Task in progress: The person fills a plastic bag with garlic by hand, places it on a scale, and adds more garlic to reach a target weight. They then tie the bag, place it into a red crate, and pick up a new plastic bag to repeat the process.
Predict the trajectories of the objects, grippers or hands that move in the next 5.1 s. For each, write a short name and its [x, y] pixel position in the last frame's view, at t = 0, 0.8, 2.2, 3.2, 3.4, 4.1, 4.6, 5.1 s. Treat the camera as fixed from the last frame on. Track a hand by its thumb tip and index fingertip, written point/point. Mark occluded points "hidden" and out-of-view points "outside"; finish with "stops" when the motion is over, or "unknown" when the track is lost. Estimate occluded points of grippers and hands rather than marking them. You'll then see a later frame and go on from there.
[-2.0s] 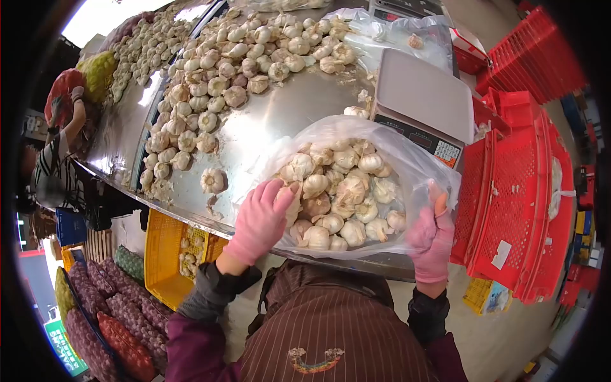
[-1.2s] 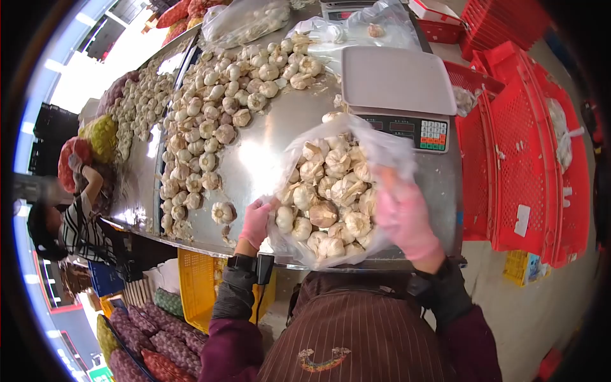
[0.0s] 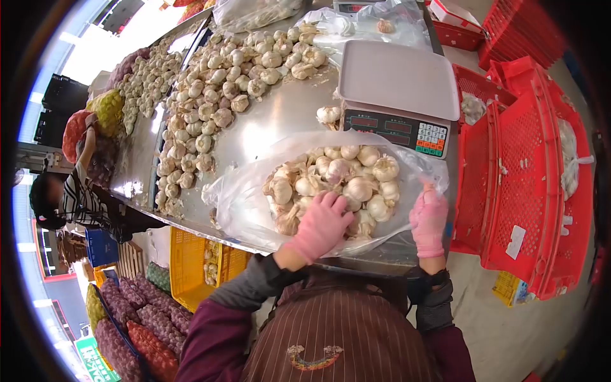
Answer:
clear plastic bag full of garlic: [329, 193] [323, 193] [295, 198] [315, 185] [317, 176] [351, 204] [357, 201] [347, 195]
left hand: [348, 224]/[348, 215] [253, 184]/[225, 171] [348, 232]/[356, 212] [252, 189]/[254, 187] [265, 184]/[264, 182] [286, 180]/[304, 156] [344, 193]/[347, 165] [300, 192]/[297, 171]
right hand: [427, 182]/[416, 179] [429, 198]/[419, 196] [380, 187]/[361, 179] [268, 163]/[261, 167] [229, 151]/[226, 156] [436, 187]/[412, 183] [442, 203]/[430, 199] [442, 197]/[430, 194]

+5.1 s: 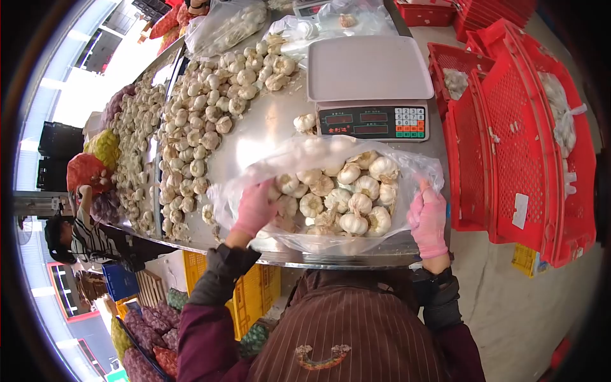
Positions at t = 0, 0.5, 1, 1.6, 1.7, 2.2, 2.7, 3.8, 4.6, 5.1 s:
clear plastic bag full of garlic: [329, 194] [336, 193] [252, 212] [285, 206] [282, 204] [268, 211] [300, 196] [337, 190] [262, 186] [188, 232]
left hand: [287, 198]/[281, 179] [278, 184]/[262, 175] [220, 226]/[220, 215] [290, 195]/[294, 175] [313, 206]/[320, 188] [194, 182]/[198, 182] [238, 200]/[241, 193] [374, 221]/[373, 208] [220, 223]/[203, 214] [137, 239]/[126, 231]
right hand: [425, 179]/[413, 178] [431, 181]/[420, 177] [242, 190]/[228, 206] [345, 185]/[327, 185] [361, 181]/[341, 180] [368, 171]/[350, 168] [264, 174]/[259, 188] [413, 183]/[405, 187] [302, 163]/[302, 166] [397, 129]/[382, 99]

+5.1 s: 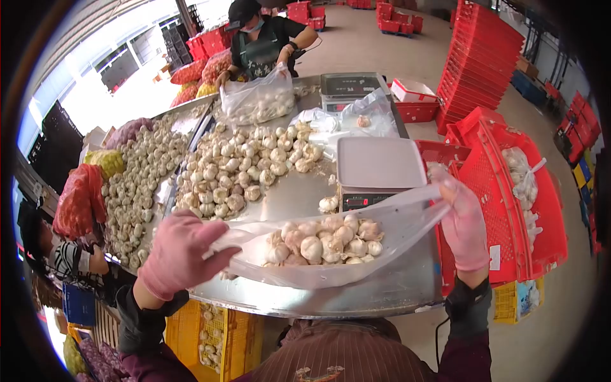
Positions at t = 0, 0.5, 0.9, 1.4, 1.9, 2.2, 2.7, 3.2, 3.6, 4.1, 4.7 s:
clear plastic bag full of garlic: [323, 243] [346, 268] [356, 267] [354, 262] [341, 264] [339, 263] [350, 264] [352, 266] [340, 262] [344, 261] [323, 282]
left hand: [232, 252]/[222, 241] [357, 242]/[366, 232] [344, 239]/[355, 227] [325, 220]/[328, 226] [302, 202]/[296, 210] [319, 207]/[324, 214] [345, 247]/[347, 244] [337, 237]/[346, 240] [305, 208]/[300, 213] [350, 265]/[355, 246] [307, 304]/[296, 279]
right hand: [439, 192]/[428, 182] [347, 240]/[340, 236] [359, 225]/[351, 241] [361, 260]/[359, 251] [404, 254]/[398, 276] [352, 254]/[363, 244] [346, 246]/[337, 243] [339, 259]/[340, 244] [347, 282]/[351, 279] [396, 264]/[390, 266] [408, 276]/[383, 271]

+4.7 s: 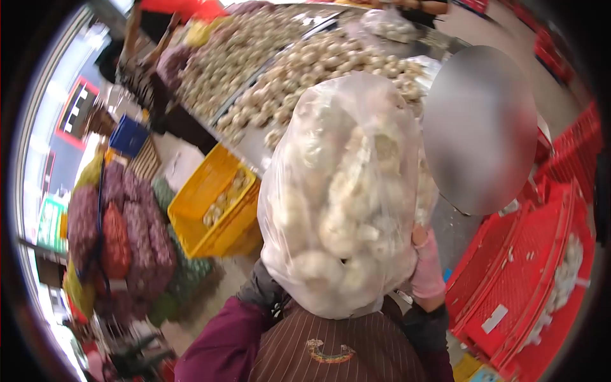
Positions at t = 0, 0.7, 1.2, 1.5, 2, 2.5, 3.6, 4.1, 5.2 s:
clear plastic bag full of garlic: [344, 196] [325, 279] [415, 356] [543, 332] [562, 262] [562, 262] hidden hidden hidden
thin translucent plastic bag: hidden hidden hidden hidden hidden [482, 97] [441, 77] [426, 34] [163, 264]
crumpled white plastic scrap: hidden hidden hidden hidden hidden [467, 79] [434, 53] [423, 6] [141, 266]
left hand: [306, 182]/[317, 162] [253, 287]/[266, 264] outside unknown
right hand: [414, 226]/[396, 206] [339, 322]/[329, 303] outside outside outside/[462, 381] [420, 309]/[409, 304] [437, 81]/[445, 72] [429, 17]/[427, 16] [195, 255]/[191, 245]

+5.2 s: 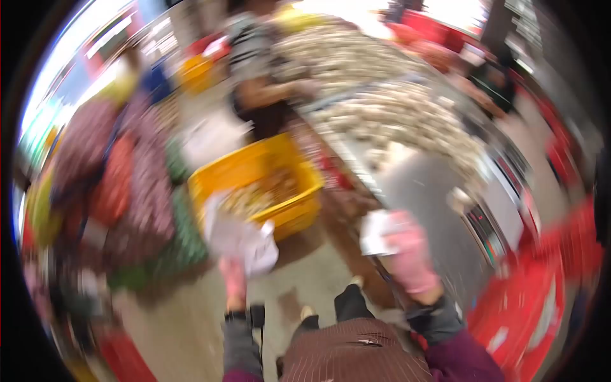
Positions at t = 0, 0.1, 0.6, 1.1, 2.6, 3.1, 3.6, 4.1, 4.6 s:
thin translucent plastic bag: [239, 239] [268, 262] [341, 351] outside [334, 245] [414, 162] [462, 176] [452, 170] [428, 180]
crumpled white plastic scrap: [378, 233] [417, 278] hidden hidden hidden hidden hidden hidden hidden
left hand: [239, 258]/[241, 252] [268, 279]/[271, 276] [329, 341]/[328, 341] outside [353, 231]/[353, 230] [428, 178]/[429, 181] [422, 134]/[418, 133] [442, 139]/[445, 139] [389, 154]/[391, 155]
right hand: [390, 239]/[386, 226] [377, 276]/[380, 264] unknown

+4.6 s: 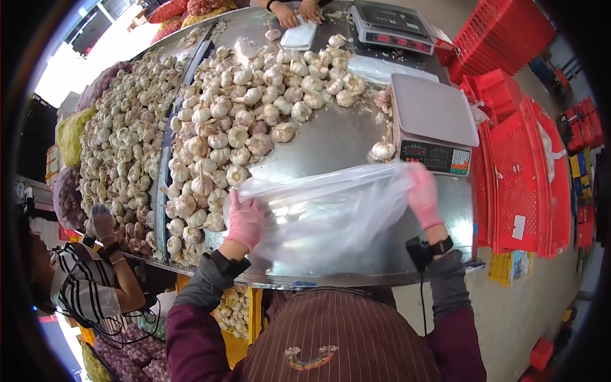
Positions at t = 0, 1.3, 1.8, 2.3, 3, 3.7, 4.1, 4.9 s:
white garlic bulb with long stem: [383, 151] [368, 159] [359, 166] [347, 218] [338, 227] [327, 238] hidden hidden
white garlic bulb: [284, 132] [303, 135] [323, 163] [307, 204] hidden hidden hidden hidden
large pinkish garlic bulb: [260, 145] [260, 145] [260, 145] [260, 145] [278, 165] [344, 221] hidden hidden
white garlic bulb: [238, 176] [238, 176] [238, 176] [238, 176] [235, 174] [290, 224] hidden hidden
white garlic bulb: hidden hidden hidden hidden hidden [233, 209] [217, 200] [286, 221]
white garlic bulb: hidden hidden hidden hidden hidden [249, 202] [246, 199] [306, 207]
left hand: [260, 223]/[262, 214] [314, 137]/[312, 130] [317, 146]/[332, 150] [315, 197]/[308, 184] [232, 167]/[244, 158] [297, 226]/[295, 209] [229, 214]/[229, 197] [302, 231]/[289, 212]
right hand: [407, 171]/[407, 167] [370, 163]/[368, 150] [359, 162]/[350, 154] [347, 217]/[349, 201] [278, 144]/[265, 153] [328, 223]/[329, 214] [252, 213]/[244, 196] [302, 212]/[303, 203]

